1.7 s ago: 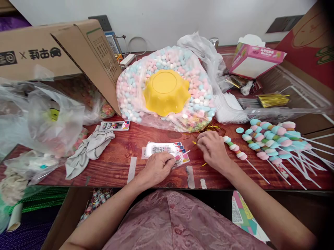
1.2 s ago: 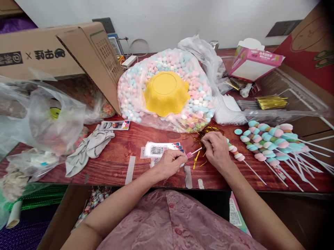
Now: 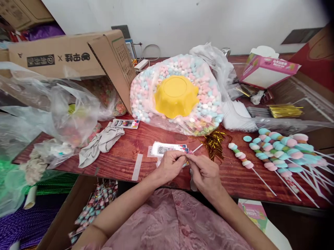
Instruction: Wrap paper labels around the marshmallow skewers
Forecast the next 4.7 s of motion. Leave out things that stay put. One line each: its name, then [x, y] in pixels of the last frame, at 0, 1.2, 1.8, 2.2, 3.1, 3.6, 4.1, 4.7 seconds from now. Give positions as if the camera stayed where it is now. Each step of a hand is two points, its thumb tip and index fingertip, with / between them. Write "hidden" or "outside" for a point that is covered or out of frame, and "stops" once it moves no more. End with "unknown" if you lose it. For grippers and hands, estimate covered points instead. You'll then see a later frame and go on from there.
wrapped marshmallow skewer: [184, 158] [173, 188] [171, 197] [175, 180] [142, 181] hidden hidden hidden
stack of printed wrappers: [168, 150] [168, 150] [168, 150] [168, 150] [168, 150] [168, 150] [176, 155] [174, 157]
gold twist tie: [186, 163] [188, 177] [189, 210] [181, 191] [144, 173] hidden hidden hidden
left hand: [188, 157]/[186, 165] [193, 192]/[187, 191] [183, 218]/[178, 206] [175, 184]/[169, 176] [149, 189]/[154, 177] [136, 168]/[137, 161] [178, 141]/[176, 143] [177, 173]/[183, 156]
right hand: [194, 162]/[186, 157] [194, 186]/[193, 193] [191, 204]/[186, 203] [186, 185]/[186, 189] [145, 176]/[146, 183] [192, 138]/[190, 136] [201, 173]/[199, 172] [205, 172]/[203, 164]

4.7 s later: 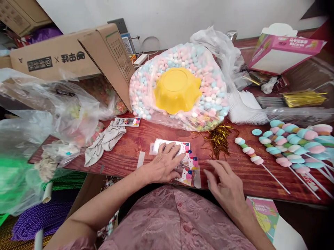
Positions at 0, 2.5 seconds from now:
stack of printed wrappers: [176, 154] [184, 151]
grey cloth: [104, 143] [141, 157]
left hand: [180, 170]/[186, 153] [177, 157]/[174, 152]
right hand: [209, 169]/[207, 161] [280, 191]/[285, 188]

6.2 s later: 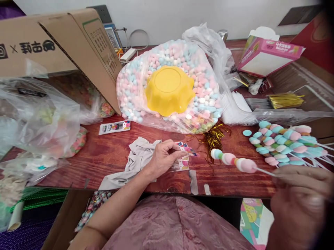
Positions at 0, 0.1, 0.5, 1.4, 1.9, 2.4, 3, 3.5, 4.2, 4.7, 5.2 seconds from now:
pastel marshmallow skewer: hidden [235, 164] [206, 156] [203, 158] [221, 166] [217, 168] [212, 169] [214, 169] [216, 168] [210, 169] [198, 170]
clear printed wrapper: [183, 148] [186, 148] [192, 155] [188, 162] [185, 158] [185, 155] [190, 156] [189, 162] [191, 167] [193, 174] [188, 173]
left hand: [186, 152]/[180, 156] [189, 150]/[182, 153] [198, 156]/[190, 157] [197, 168]/[199, 160] [176, 152]/[175, 157] [184, 156]/[177, 159] [185, 156]/[185, 160] [184, 160]/[179, 163] [192, 167]/[190, 168] [205, 189]/[198, 176] [192, 181]/[198, 164]

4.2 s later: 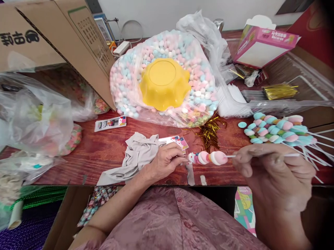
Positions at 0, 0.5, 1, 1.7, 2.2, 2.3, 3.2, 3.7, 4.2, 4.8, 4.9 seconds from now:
pastel marshmallow skewer: [210, 158] [205, 160] [194, 162] [190, 169] [188, 166] [190, 168] [190, 164] [188, 168] [185, 169] [181, 175] [180, 172]
clear printed wrapper: [187, 159] [189, 166] [185, 166] [188, 172] [183, 168] [183, 169] [185, 166] [183, 169] [184, 169] [178, 179] [177, 176]
left hand: [188, 159]/[186, 160] [201, 180]/[194, 167] [188, 173]/[195, 156] [199, 186]/[202, 141] [198, 186]/[191, 174] [195, 184]/[190, 173] [196, 173]/[188, 166] [199, 182]/[186, 173] [203, 190]/[196, 176] [192, 161]/[189, 171] [190, 157]/[189, 165]
right hand: [275, 158]/[256, 150] [248, 151]/[239, 146] [220, 151]/[216, 150] [205, 156]/[200, 160] [207, 153]/[203, 157] [210, 153]/[207, 157] [214, 155]/[209, 156] [214, 165]/[208, 165] [196, 161]/[191, 163] [195, 159]/[187, 158] [195, 159]/[188, 150]

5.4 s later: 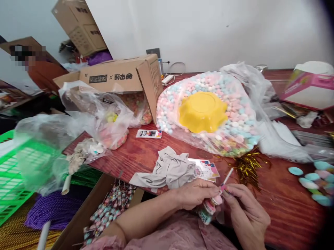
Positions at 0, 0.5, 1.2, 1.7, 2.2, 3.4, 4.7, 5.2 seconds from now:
pastel marshmallow skewer: [211, 205] [201, 203] [199, 210] [199, 193] [210, 192] [210, 202] [229, 191] [204, 207]
clear printed wrapper: [209, 208] [197, 206] [195, 210] [196, 196] [206, 195] [206, 203] [229, 194] [204, 212]
gold twist tie: hidden hidden hidden hidden [222, 183] [224, 195] [233, 180] [204, 191]
left hand: [222, 189]/[221, 201] [224, 200]/[208, 206] [219, 215]/[211, 220] [213, 186]/[209, 189] [222, 185]/[219, 190] [232, 200]/[220, 206] [233, 235]/[239, 248] [209, 205]/[208, 210]
right hand: [224, 193]/[224, 191] [225, 201]/[212, 194] [222, 212]/[216, 215] [242, 194]/[235, 195] [232, 187]/[224, 184] [226, 202]/[226, 209] [240, 185]/[237, 192] [217, 198]/[210, 201]

